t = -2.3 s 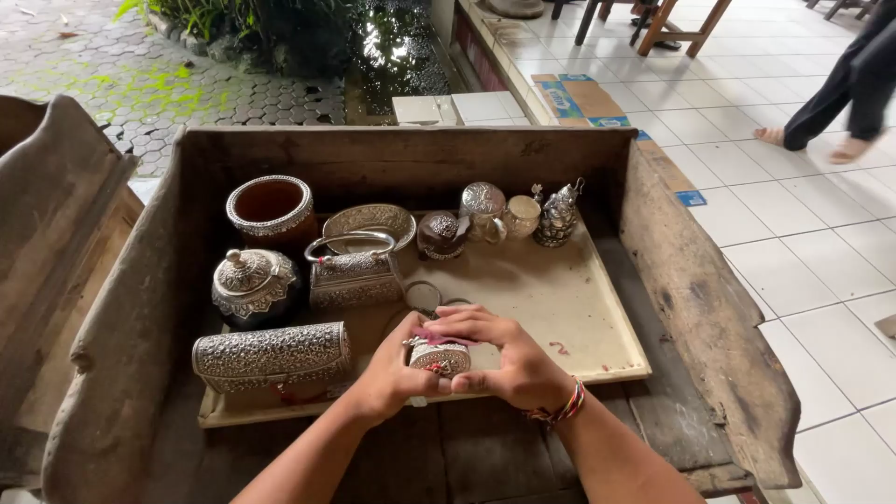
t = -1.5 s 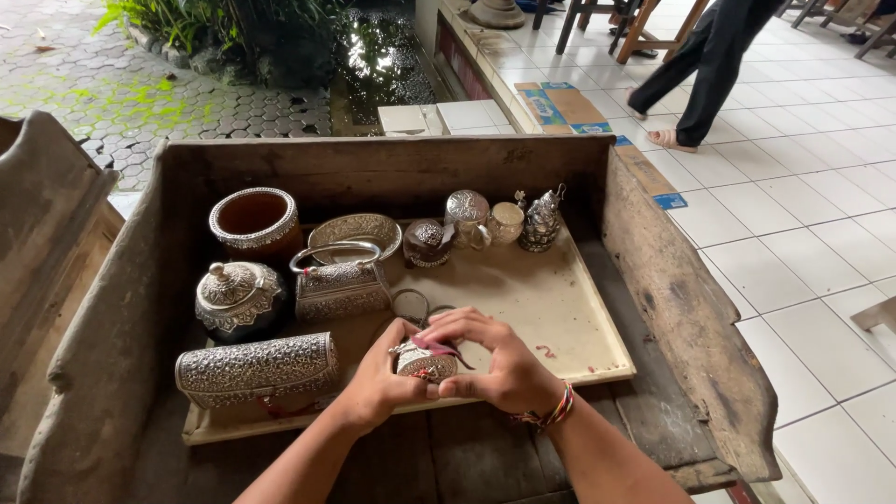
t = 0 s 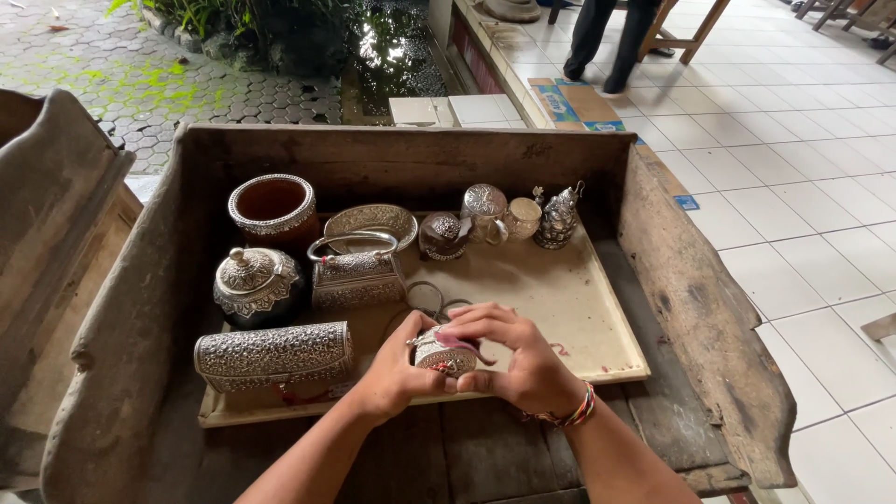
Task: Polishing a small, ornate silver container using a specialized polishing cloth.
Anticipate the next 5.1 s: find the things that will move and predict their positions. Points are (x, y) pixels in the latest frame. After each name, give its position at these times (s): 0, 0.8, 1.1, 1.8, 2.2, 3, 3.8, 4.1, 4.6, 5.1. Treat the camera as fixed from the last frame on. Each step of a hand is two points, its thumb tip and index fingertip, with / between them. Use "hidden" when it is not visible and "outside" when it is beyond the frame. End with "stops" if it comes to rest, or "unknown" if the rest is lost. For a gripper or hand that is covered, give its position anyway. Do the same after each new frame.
small ornate oval silver container: (445, 354) (439, 353) (446, 357) (441, 348) (446, 352) (447, 357) (438, 341) (452, 324) (454, 339) (447, 337)
pink polishing cloth: (459, 342) (456, 339) (455, 341) (437, 332) (432, 331) (440, 338) (444, 323) (452, 310) stops
left hand: (451, 382)/(438, 342) (445, 379)/(438, 341) (449, 382)/(442, 343) (448, 374)/(436, 336) (461, 379)/(445, 338) (459, 381)/(444, 336) (451, 367)/(439, 329) (474, 348)/(464, 313) (467, 344)/(453, 322) (457, 337)/(451, 313)
right hand: (457, 387)/(444, 337) (452, 385)/(440, 331) (456, 387)/(441, 333) (453, 377)/(443, 324) (457, 386)/(439, 326) (454, 388)/(444, 333) (450, 373)/(451, 322) (470, 362)/(454, 306) (472, 360)/(457, 313) (460, 361)/(460, 316)

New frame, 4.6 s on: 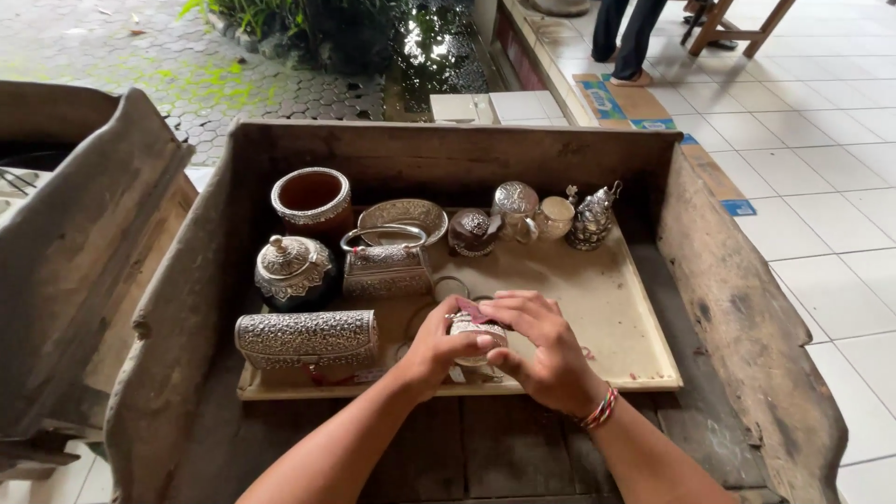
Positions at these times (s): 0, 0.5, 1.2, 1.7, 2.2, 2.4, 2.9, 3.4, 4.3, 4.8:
pink polishing cloth: (475, 311) (476, 312) (476, 310) (474, 308) (475, 320) (483, 322) (484, 312) (487, 336) (485, 325) (485, 309)
right hand: (490, 357)/(479, 310) (478, 358)/(482, 313) (473, 364)/(480, 311) (473, 366)/(478, 312) (477, 371)/(479, 316) (477, 376)/(481, 320) (477, 360)/(480, 306) (475, 379)/(474, 320) (498, 373)/(475, 317) (491, 341)/(478, 301)

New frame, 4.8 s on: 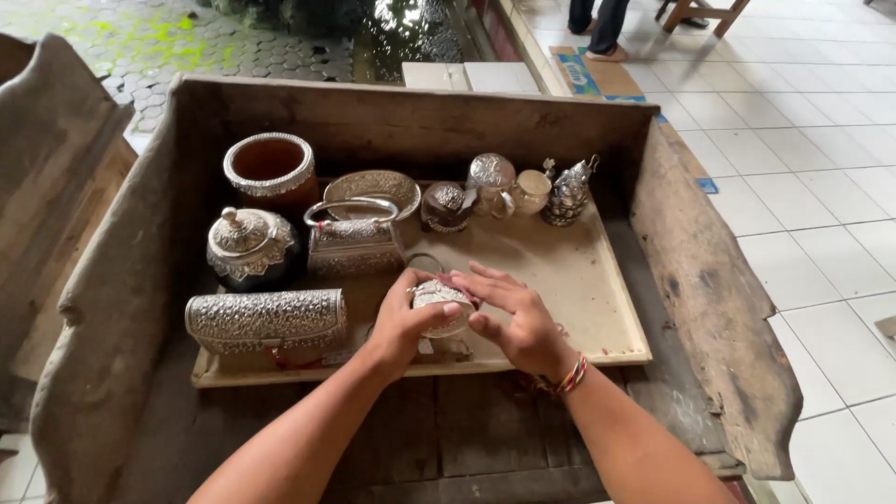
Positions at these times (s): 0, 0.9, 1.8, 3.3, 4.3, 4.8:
pink polishing cloth: (459, 288) (458, 301) (471, 322) (463, 295) (460, 309) (460, 316)
left hand: (462, 306)/(445, 286) (452, 313)/(442, 289) (462, 317)/(448, 289) (454, 322)/(442, 296) (454, 325)/(445, 295) (442, 327)/(446, 297)
right hand: (466, 322)/(452, 280) (463, 350)/(455, 297) (454, 355)/(456, 299) (463, 343)/(457, 293) (468, 355)/(444, 304) (474, 371)/(441, 307)

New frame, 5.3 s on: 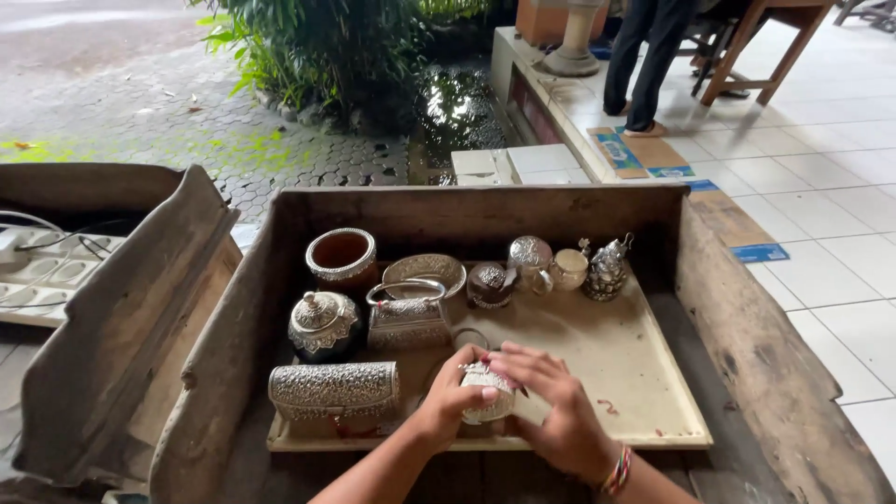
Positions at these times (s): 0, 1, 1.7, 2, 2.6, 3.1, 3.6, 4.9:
small ornate oval silver container: (486, 391) (490, 383) (486, 384) (487, 385) (486, 382) (484, 379) stops
left hand: (493, 393)/(491, 370) (494, 387)/(494, 364) (493, 384)/(493, 363) (496, 384)/(494, 363) (493, 384)/(492, 363) (490, 379)/(490, 360) (484, 364)/(484, 355) (490, 371)/(489, 356)
right hand: (492, 425)/(490, 362) (530, 394)/(498, 363) (525, 390)/(495, 364) (519, 390)/(494, 368) (535, 418)/(488, 365) (512, 422)/(493, 357) (502, 421)/(494, 346) (501, 418)/(495, 355)

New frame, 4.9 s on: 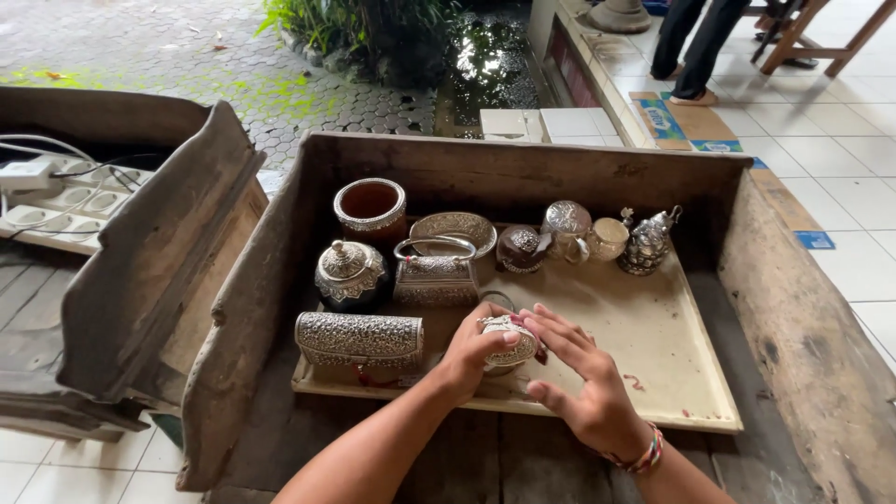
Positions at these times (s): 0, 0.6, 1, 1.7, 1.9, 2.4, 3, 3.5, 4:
right hand: (527, 386)/(524, 322) (526, 382)/(524, 315) (543, 403)/(524, 322) (553, 410)/(524, 327) (540, 387)/(527, 318) (541, 407)/(531, 325) (550, 412)/(528, 327) (546, 386)/(525, 320) (575, 393)/(525, 331)

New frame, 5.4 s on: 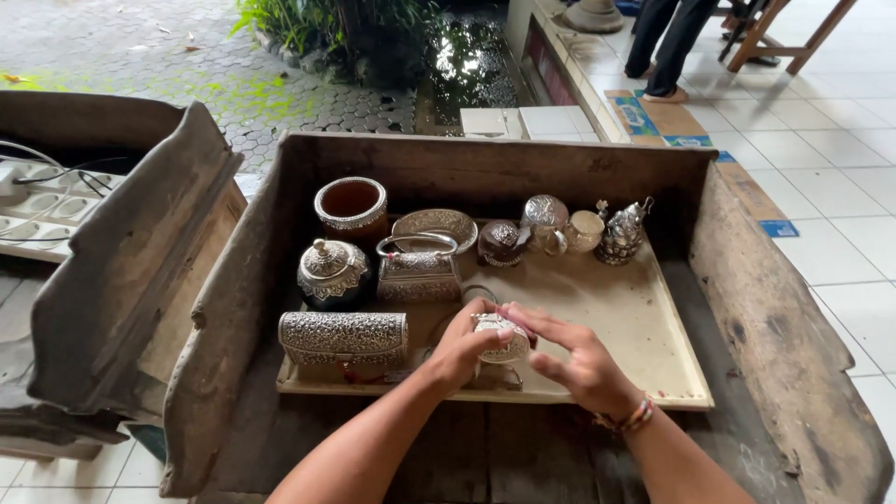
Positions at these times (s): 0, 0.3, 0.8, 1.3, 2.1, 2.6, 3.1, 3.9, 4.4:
right hand: (529, 360)/(506, 313) (541, 371)/(503, 318) (509, 376)/(505, 316) (512, 366)/(504, 311) (534, 379)/(501, 321) (518, 366)/(502, 313) (534, 379)/(504, 320) (516, 372)/(503, 312) (515, 361)/(508, 311)

